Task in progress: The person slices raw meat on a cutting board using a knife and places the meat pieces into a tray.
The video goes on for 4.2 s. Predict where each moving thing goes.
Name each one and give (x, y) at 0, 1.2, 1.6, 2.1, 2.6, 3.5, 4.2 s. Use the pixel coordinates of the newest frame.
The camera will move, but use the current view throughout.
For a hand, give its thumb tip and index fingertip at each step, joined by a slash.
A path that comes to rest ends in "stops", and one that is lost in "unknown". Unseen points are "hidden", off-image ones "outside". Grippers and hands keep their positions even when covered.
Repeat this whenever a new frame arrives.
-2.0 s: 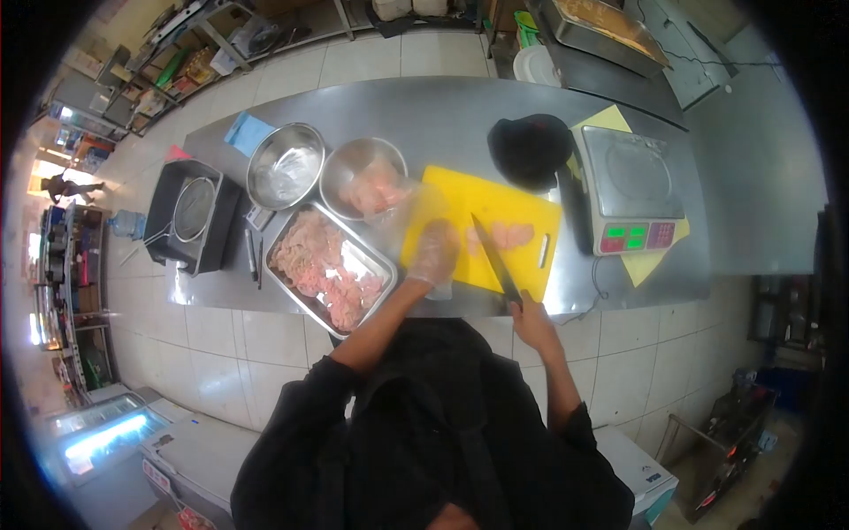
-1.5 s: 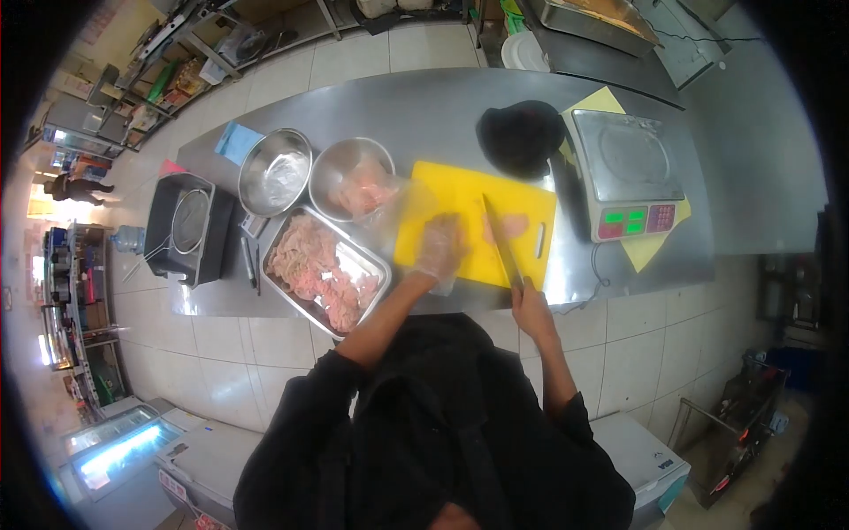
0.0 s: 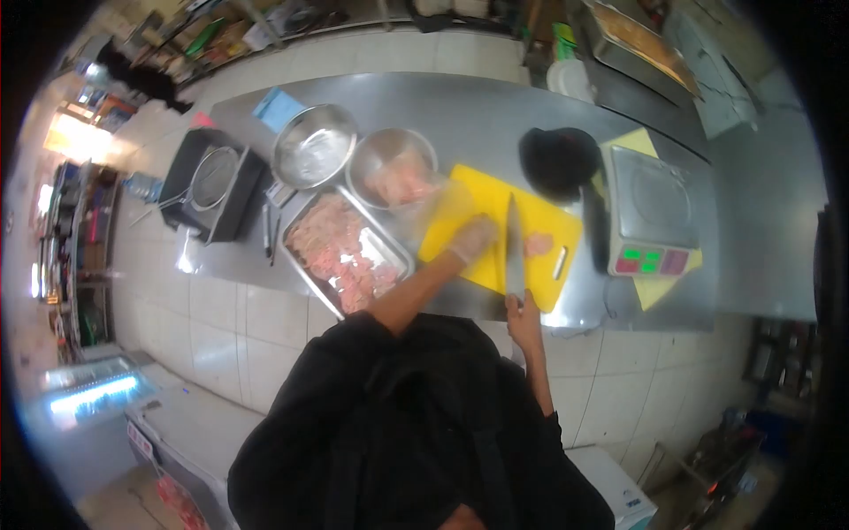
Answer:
large kitchen knife: (515, 254) (582, 269) (549, 273) (569, 264) (527, 254) (534, 254) (524, 253)
raw pink meat pieces: (537, 244) (540, 241) (528, 240) (526, 246) (482, 235) (482, 242) (508, 230)
left hand: (493, 238)/(493, 232) (548, 248)/(551, 240) (541, 256)/(537, 250) (531, 254)/(529, 250) (479, 241)/(483, 233) (490, 243)/(487, 229) (517, 230)/(515, 231)
right hand: (511, 297)/(516, 295) (560, 298)/(561, 297) (531, 306)/(538, 302) (548, 296)/(561, 290) (522, 293)/(530, 293) (531, 291)/(537, 290) (520, 292)/(527, 289)

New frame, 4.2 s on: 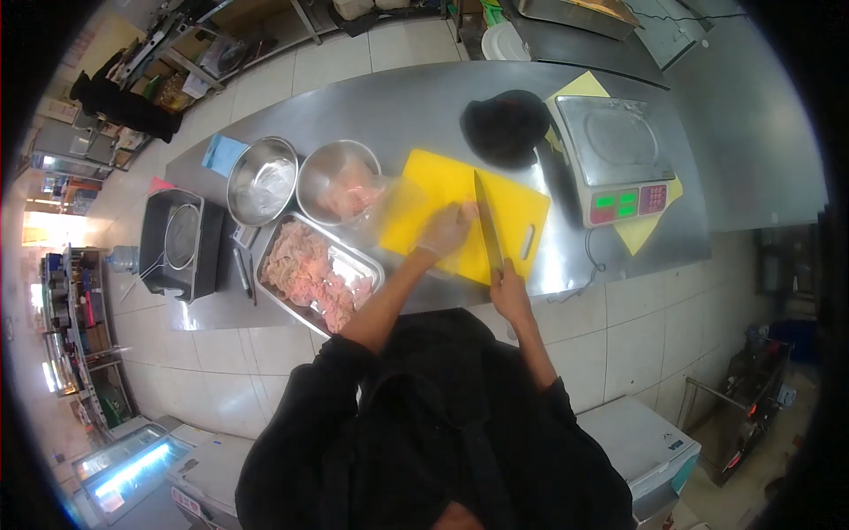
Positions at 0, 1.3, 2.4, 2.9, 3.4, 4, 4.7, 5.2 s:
left hand: (474, 210)/(474, 211) (477, 222)/(472, 225) (473, 218)/(473, 215) (478, 221)/(474, 217) (473, 233)/(474, 218) (473, 219)/(470, 214) (449, 225)/(477, 210) (463, 188)/(462, 188)

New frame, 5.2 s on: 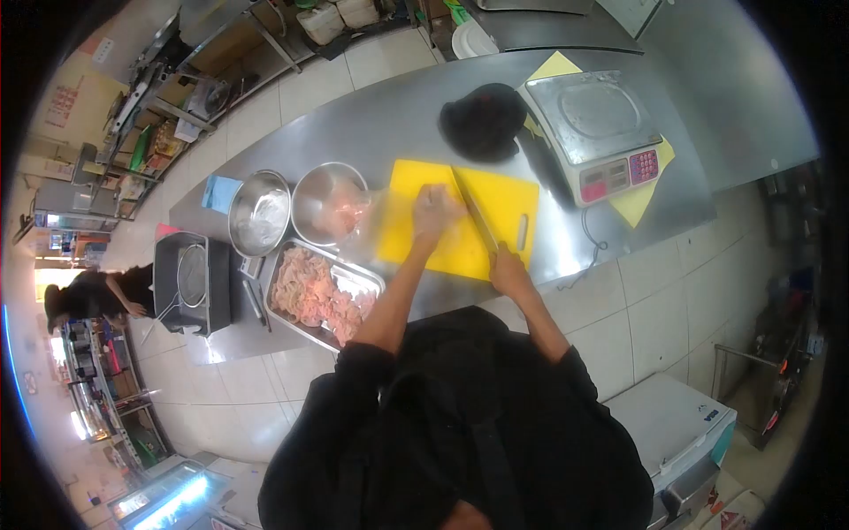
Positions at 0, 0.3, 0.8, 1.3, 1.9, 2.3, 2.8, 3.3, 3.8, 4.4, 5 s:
large kitchen knife: (479, 219) (479, 218) (478, 218) (489, 218) (472, 232) (463, 218) (458, 203) (464, 227) (465, 227) (484, 209) (466, 234)
raw pink meat pieces: (448, 208) (443, 199) (445, 230) (452, 223) (454, 222) (450, 225) (442, 215) (449, 229) (430, 240) (453, 218) (438, 248)
left hand: (446, 189)/(447, 190) (434, 177)/(436, 181) (428, 234)/(426, 235) (464, 227)/(460, 217) (456, 228)/(471, 212) (456, 222)/(467, 212) (444, 213)/(437, 208) (452, 229)/(440, 226) (440, 238)/(444, 236) (465, 221)/(461, 224) (430, 258)/(430, 260)
right hand: (491, 255)/(499, 254) (492, 254)/(499, 253) (490, 255)/(499, 254) (504, 256)/(512, 252) (489, 266)/(496, 266) (480, 252)/(488, 247) (474, 233)/(483, 228) (480, 264)/(488, 261) (479, 257)/(487, 248) (497, 234)/(505, 230) (484, 263)/(494, 259)

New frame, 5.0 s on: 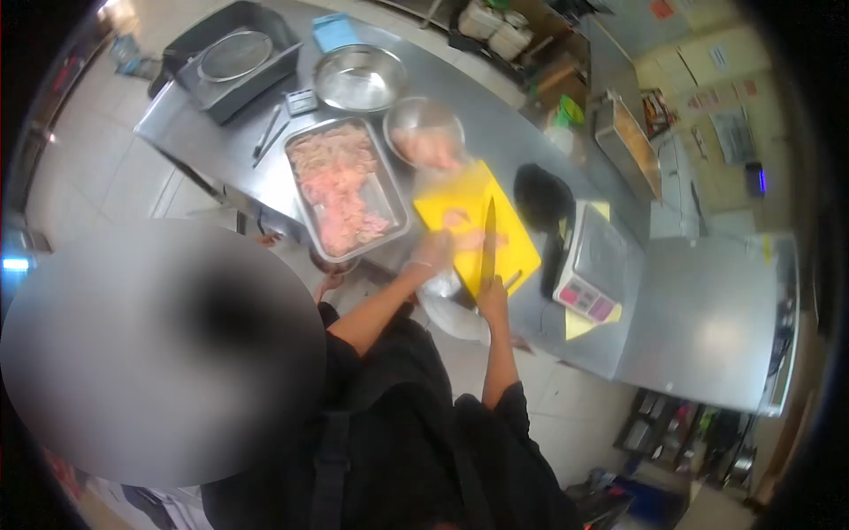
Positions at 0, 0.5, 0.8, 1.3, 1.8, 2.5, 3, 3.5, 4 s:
large kitchen knife: (490, 249) (523, 254) (534, 255) (496, 256) (490, 263) (491, 227) (506, 243) (508, 256) (489, 249)
raw pink meat pieces: (468, 240) (514, 237) (493, 247) (491, 245) (480, 243) (478, 252) (475, 220) (473, 221) (476, 227)
left hand: (459, 241)/(450, 242) (519, 238)/(514, 239) (477, 244)/(472, 244) (476, 247)/(475, 240) (484, 247)/(483, 244) (474, 259)/(473, 255) (485, 231)/(482, 226) (479, 226)/(473, 225) (482, 226)/(469, 230)
right hand: (487, 278)/(490, 281) (518, 288)/(518, 291) (530, 289)/(527, 292) (499, 291)/(500, 291) (489, 298)/(493, 301) (486, 259)/(490, 261) (502, 269)/(504, 272) (499, 283)/(500, 287) (487, 284)/(490, 287)

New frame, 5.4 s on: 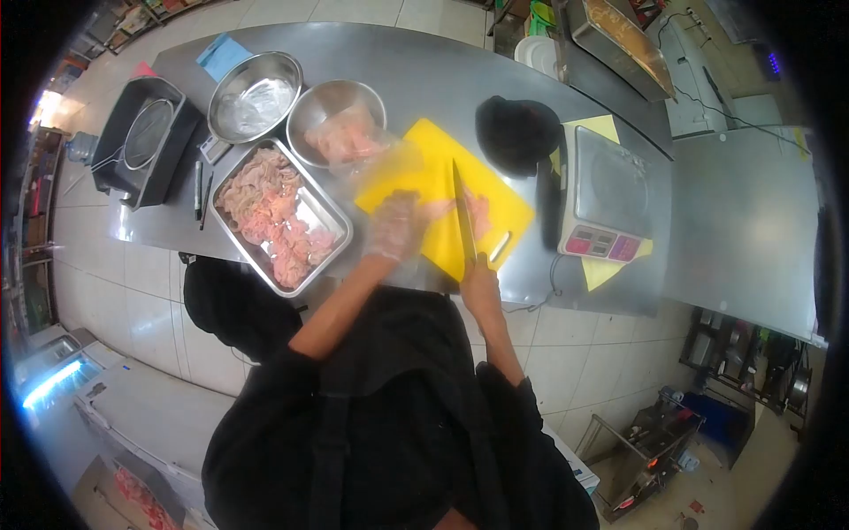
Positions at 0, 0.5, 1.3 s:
large kitchen knife: (466, 221) (451, 234) (459, 215)
left hand: (426, 210)/(416, 204) (440, 212)/(436, 213) (437, 217)/(438, 212)

